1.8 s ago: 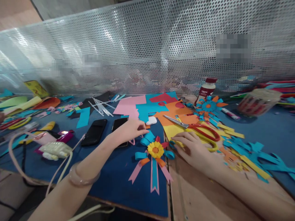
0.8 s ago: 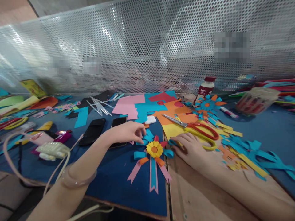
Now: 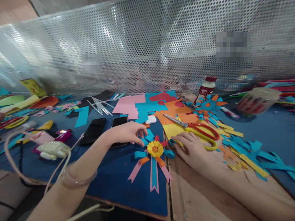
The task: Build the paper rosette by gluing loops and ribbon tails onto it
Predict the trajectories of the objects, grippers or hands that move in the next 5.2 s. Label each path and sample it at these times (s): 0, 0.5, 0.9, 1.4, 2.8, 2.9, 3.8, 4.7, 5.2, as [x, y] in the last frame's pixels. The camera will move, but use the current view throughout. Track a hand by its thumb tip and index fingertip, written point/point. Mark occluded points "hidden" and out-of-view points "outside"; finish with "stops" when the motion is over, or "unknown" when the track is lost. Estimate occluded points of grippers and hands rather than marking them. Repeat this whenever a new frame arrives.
blue paper loop: [172, 143] [171, 143] [170, 140] [167, 137] [165, 137] stops
left hand: [145, 146]/[147, 137] [150, 144]/[151, 138] [156, 143]/[155, 141] [157, 138]/[155, 139] [146, 135]/[149, 136] [146, 136]/[149, 137] [148, 137]/[152, 137] [147, 136]/[152, 134] [147, 138]/[153, 136]
right hand: [176, 143]/[172, 140] [173, 142]/[173, 143] [174, 139]/[173, 142] [172, 133]/[171, 137] [158, 158]/[153, 150] [157, 158]/[153, 150] [157, 163]/[152, 150] [164, 146]/[159, 147] [159, 151]/[161, 152]

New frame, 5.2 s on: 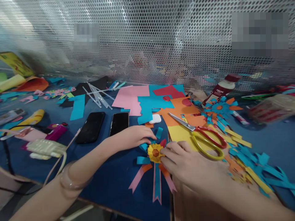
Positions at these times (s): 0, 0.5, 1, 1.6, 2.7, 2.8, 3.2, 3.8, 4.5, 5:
blue paper loop: [171, 144] [171, 144] [171, 144] hidden [170, 144] [171, 144] [173, 147] [169, 150] stops
blue paper loop: [159, 133] [159, 133] [158, 138] [157, 142] stops
left hand: [152, 143]/[157, 141] [151, 143]/[158, 143] [148, 141]/[155, 142] [146, 140]/[152, 140] [142, 153]/[144, 145] [143, 154]/[145, 144] [153, 159]/[150, 154] [153, 159]/[151, 158] stops
right hand: [165, 161]/[166, 161] [166, 137]/[158, 134] [162, 134]/[156, 133] [160, 139]/[156, 139] [172, 145]/[168, 139] [174, 149]/[171, 142] [178, 148]/[175, 147] [173, 151]/[169, 149] [174, 158]/[175, 151] [184, 170]/[175, 163]

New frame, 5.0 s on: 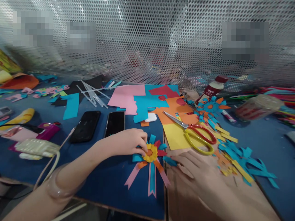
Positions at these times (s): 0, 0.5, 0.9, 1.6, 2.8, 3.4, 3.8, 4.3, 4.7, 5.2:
blue paper loop: [170, 161] [165, 162] [163, 161] stops
left hand: [147, 154]/[148, 155] [147, 155]/[148, 155] [147, 154]/[148, 155] [146, 154]/[148, 155] [148, 153]/[149, 155] [149, 154]/[149, 157] [149, 155]/[150, 156] [148, 154]/[149, 153] [134, 168]/[132, 154] [132, 162]/[129, 156]
right hand: [178, 164]/[170, 158] [171, 166]/[165, 162] [167, 163]/[162, 161] [166, 165]/[164, 160] [167, 174]/[162, 172] [166, 180]/[160, 176] [160, 185]/[154, 178] [149, 184]/[145, 175] [149, 182]/[143, 173] [145, 177]/[141, 171]

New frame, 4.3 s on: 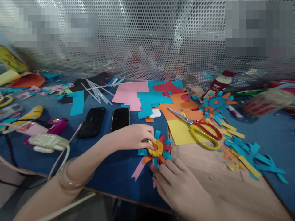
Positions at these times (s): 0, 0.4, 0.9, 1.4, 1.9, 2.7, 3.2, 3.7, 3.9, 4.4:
left hand: [154, 148]/[155, 147] [141, 162]/[138, 148] [138, 156]/[135, 150] [140, 158]/[137, 151] [142, 157]/[136, 152] [141, 158]/[137, 152] [141, 157]/[137, 152] [142, 158]/[137, 152] [142, 159]/[138, 151] [147, 163]/[148, 155]
right hand: [156, 177]/[151, 168] [156, 175]/[149, 167] [151, 170]/[148, 165] [155, 172]/[148, 165] [163, 183]/[161, 179] [151, 168]/[148, 164] [154, 167]/[148, 161] [157, 169]/[152, 159] [162, 179]/[159, 174] [174, 169]/[164, 159]

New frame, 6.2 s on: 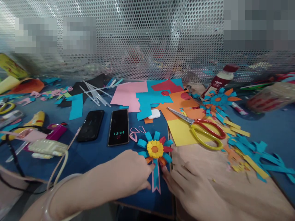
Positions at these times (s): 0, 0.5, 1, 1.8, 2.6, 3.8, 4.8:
left hand: [148, 186]/[150, 173] [148, 186]/[153, 171] [148, 185]/[150, 171] [148, 183]/[150, 171] [150, 184]/[154, 171] [143, 159]/[144, 153] [142, 158]/[135, 156]
right hand: [172, 180]/[162, 172] [174, 180]/[164, 170] [170, 173]/[162, 165] [170, 175]/[164, 170] [177, 163]/[173, 164] [175, 162]/[179, 163] [177, 161]/[179, 165]

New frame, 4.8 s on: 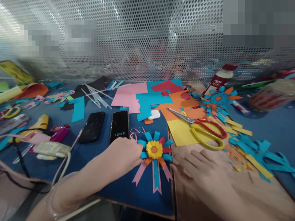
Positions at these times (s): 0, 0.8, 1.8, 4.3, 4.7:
left hand: [142, 158]/[135, 157] [144, 149]/[134, 146] [137, 145]/[136, 139] [136, 171]/[135, 177] unknown
right hand: [177, 161]/[179, 165] [182, 155]/[181, 157] [185, 148]/[183, 150] [172, 183]/[163, 172] [170, 187]/[162, 175]

